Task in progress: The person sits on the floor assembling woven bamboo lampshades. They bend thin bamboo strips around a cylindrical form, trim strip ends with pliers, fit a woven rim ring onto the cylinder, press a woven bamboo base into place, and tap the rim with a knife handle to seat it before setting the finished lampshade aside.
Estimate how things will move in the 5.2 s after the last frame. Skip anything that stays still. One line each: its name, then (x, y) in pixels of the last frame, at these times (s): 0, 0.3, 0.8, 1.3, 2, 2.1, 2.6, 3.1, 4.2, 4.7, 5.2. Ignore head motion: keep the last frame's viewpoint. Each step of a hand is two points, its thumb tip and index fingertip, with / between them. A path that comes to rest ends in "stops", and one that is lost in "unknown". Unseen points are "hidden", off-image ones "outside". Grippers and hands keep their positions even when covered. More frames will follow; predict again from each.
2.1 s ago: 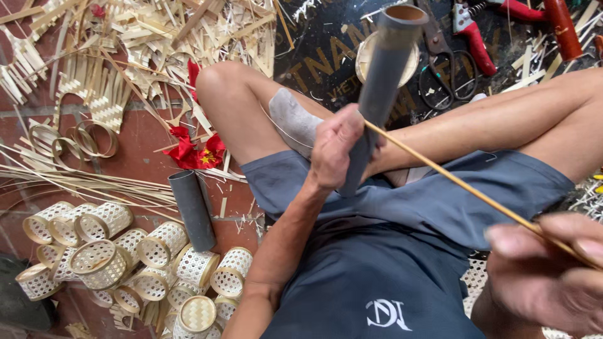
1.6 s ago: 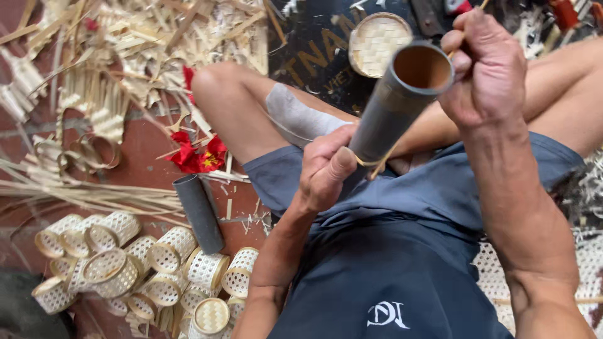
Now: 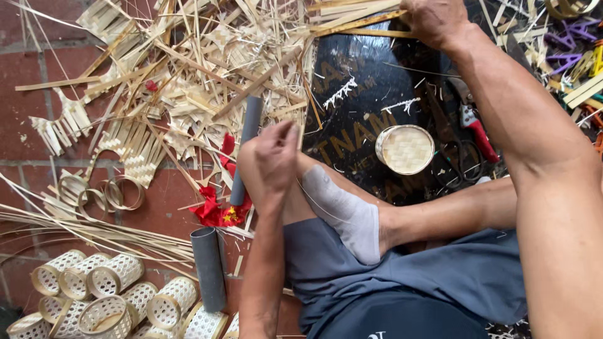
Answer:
thin bamboo rim strip: (363, 23) outside (330, 93) (370, 89) (395, 112) (395, 112) (397, 135) hidden (368, 71) (383, 67) (423, 73)
split-off bamboo strip: hidden hidden hidden hidden hidden hidden hidden hidden hidden (371, 60) (408, 67)
knife with red-brown handle: (517, 52) (517, 52) (517, 52) (508, 107) (422, 150) (422, 151) (428, 172) (389, 132) (440, 204) (460, 164) (525, 92)
left hand: (295, 129)/(291, 121) (302, 113)/(301, 103) (316, 79)/(309, 64) (372, 98)/(369, 83) (395, 115)/(392, 102) (395, 116)/(393, 103) (382, 127)/(385, 118) (363, 109)/(361, 101) (369, 109)/(368, 99) (379, 96)/(381, 97) (392, 93)/(390, 100)
right hand: (392, 11)/(399, 10) (392, 8)/(399, 7) (494, 70)/(493, 65) (523, 77)/(512, 45) (432, 146)/(404, 112) (432, 147)/(404, 113) (426, 158)/(403, 112) (388, 131)/(363, 88) (391, 120)/(382, 82) (451, 90)/(438, 64) (466, 39)/(457, 42)

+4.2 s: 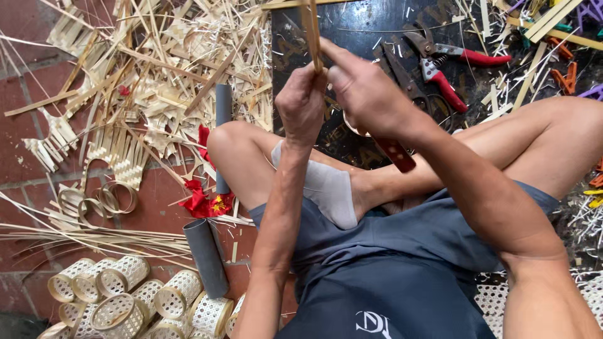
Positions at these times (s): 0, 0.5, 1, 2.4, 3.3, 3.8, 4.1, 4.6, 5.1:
long grey plastic pipe: (223, 122) (223, 122) (223, 122) (244, 130) (334, 206) (359, 255) (354, 238) (347, 213) (367, 264)
thin bamboo rim strip: (312, 33) (333, 29) (376, 29) (401, 105) (398, 260) (370, 198) (374, 257) (383, 237) (362, 224)
split-off bamboo strip: hidden (319, 24) (361, 26) (290, 17) hidden hidden hidden hidden hidden
knife with red-brown handle: (393, 151) (417, 112) (474, 28) stops
left hand: (322, 72)/(318, 62) (335, 60)/(338, 61) (349, 56)/(350, 64) (258, 134)/(248, 97) (310, 211)/(356, 208) (327, 260)/(366, 251) (361, 253)/(381, 237) (325, 230)/(359, 213) (336, 280)/(368, 245)
right hand: (334, 75)/(323, 40) (396, 38)/(383, 15) outside (477, 100)/(441, 104) (497, 325)/(479, 315) (358, 143)/(360, 158) (275, 262)/(291, 244) (433, 250)/(429, 240) (359, 218)/(361, 219)

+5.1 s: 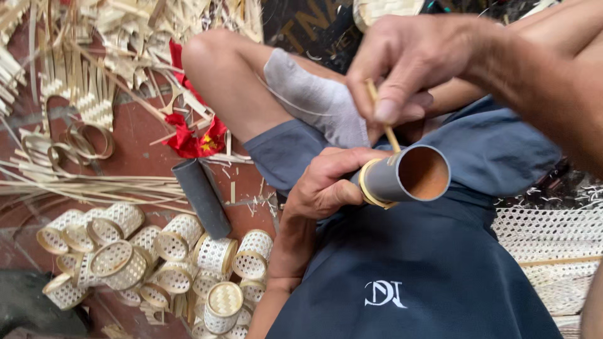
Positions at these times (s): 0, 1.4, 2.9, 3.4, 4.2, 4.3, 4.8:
long grey plastic pipe: (396, 177) (263, 113) (219, 139) stops
thin bamboo rim strip: (386, 132) (263, 119) (359, 78) (342, 90) (338, 96) (338, 97) (344, 170)
dark metal pliers: hidden hidden (551, 178) (422, 145) (413, 158) (414, 160) (446, 161)
left hand: (355, 199)/(390, 160) (256, 125)/(269, 113) (370, 121)/(378, 110) (393, 123)/(394, 118) (384, 134)/(379, 135) (386, 137)/(381, 136) (302, 105)/(311, 109)
right hand: (383, 123)/(382, 128) (293, 129)/(282, 74) (539, 172)/(557, 159) (427, 163)/(424, 150) (421, 175)/(425, 170) (424, 182)/(424, 175) (443, 181)/(443, 168)

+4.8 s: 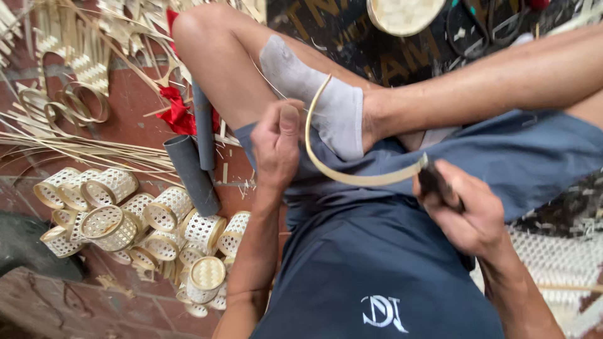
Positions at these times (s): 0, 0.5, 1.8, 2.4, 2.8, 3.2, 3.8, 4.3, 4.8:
thin bamboo rim strip: (332, 174) (324, 86) (318, 101) (321, 102) (347, 109) (412, 136) (446, 25) outside outside
dark metal pliers: (437, 183) (448, 145) (395, 166) (520, 186) (577, 195) hidden hidden hidden hidden
woven bamboo lampshade: (406, 10) (406, 10) (406, 10) (406, 10) (406, 10) (406, 10) (406, 10) (406, 10) outside
left hand: (294, 104)/(305, 108) (329, 125)/(336, 119) (359, 158)/(352, 153) (341, 157)/(341, 149) (225, 114)/(251, 111) (278, 120)/(298, 123) (377, 95)/(382, 84) (369, 60)/(381, 42) (373, 61)/(386, 39)
right hand: (430, 202)/(432, 189) (444, 174)/(448, 161) (402, 196)/(404, 192) (501, 204)/(502, 195) (560, 202)/(584, 198) (568, 166)/(554, 131) (430, 108)/(431, 88) (414, 73)/(426, 57) (402, 21)/(407, 23)

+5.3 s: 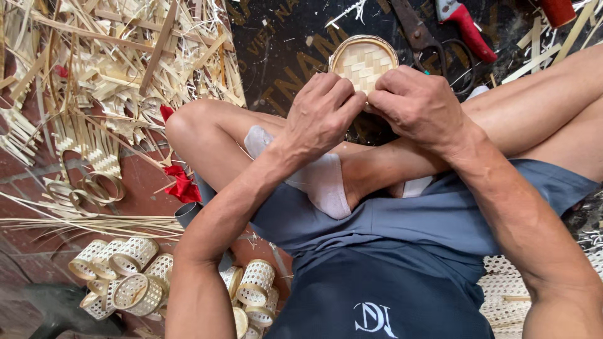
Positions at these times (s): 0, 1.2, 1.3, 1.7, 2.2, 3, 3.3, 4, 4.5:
thin bamboo rim strip: (364, 37) (370, 28) (369, 32) (368, 103) (367, 100) (361, 100) (363, 96) (366, 88) (369, 91)
woven bamboo lampshade: (364, 66) (371, 59) (370, 60) (370, 70) (367, 68) (358, 76) (363, 73) (363, 59) (369, 86)
left hand: (354, 111)/(359, 96) (367, 104)/(368, 87) (361, 104)/(364, 87) (350, 108)/(361, 93) (354, 104)/(364, 80) (354, 101)/(361, 79) (352, 97)/(361, 80) (357, 84)/(362, 69) (358, 84)/(365, 70)
right hand: (370, 107)/(377, 101) (383, 101)/(381, 97) (379, 101)/(380, 97) (379, 101)/(386, 99) (380, 94)/(388, 100) (380, 94)/(386, 100) (385, 92)/(390, 96) (375, 78)/(387, 84) (387, 81)/(386, 89)

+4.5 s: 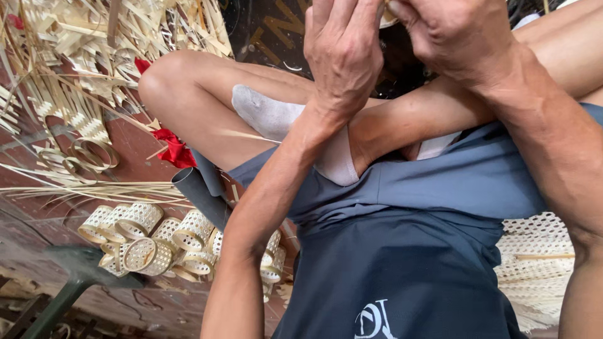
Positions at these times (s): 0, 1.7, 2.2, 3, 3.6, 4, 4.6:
thin bamboo rim strip: (387, 19) (412, 8) (416, 6) (395, 25) (389, 32) (391, 24) (384, 22)
woven bamboo lampshade: (387, 11) outside outside outside (383, 15) (383, 13) (383, 1)
left hand: (372, 9)/outside (380, 28)/(391, 9) (382, 44)/(389, 10) (383, 35)/(388, 18) (372, 40)/(381, 23) (366, 42)/(380, 17) (351, 56)/(368, 21)

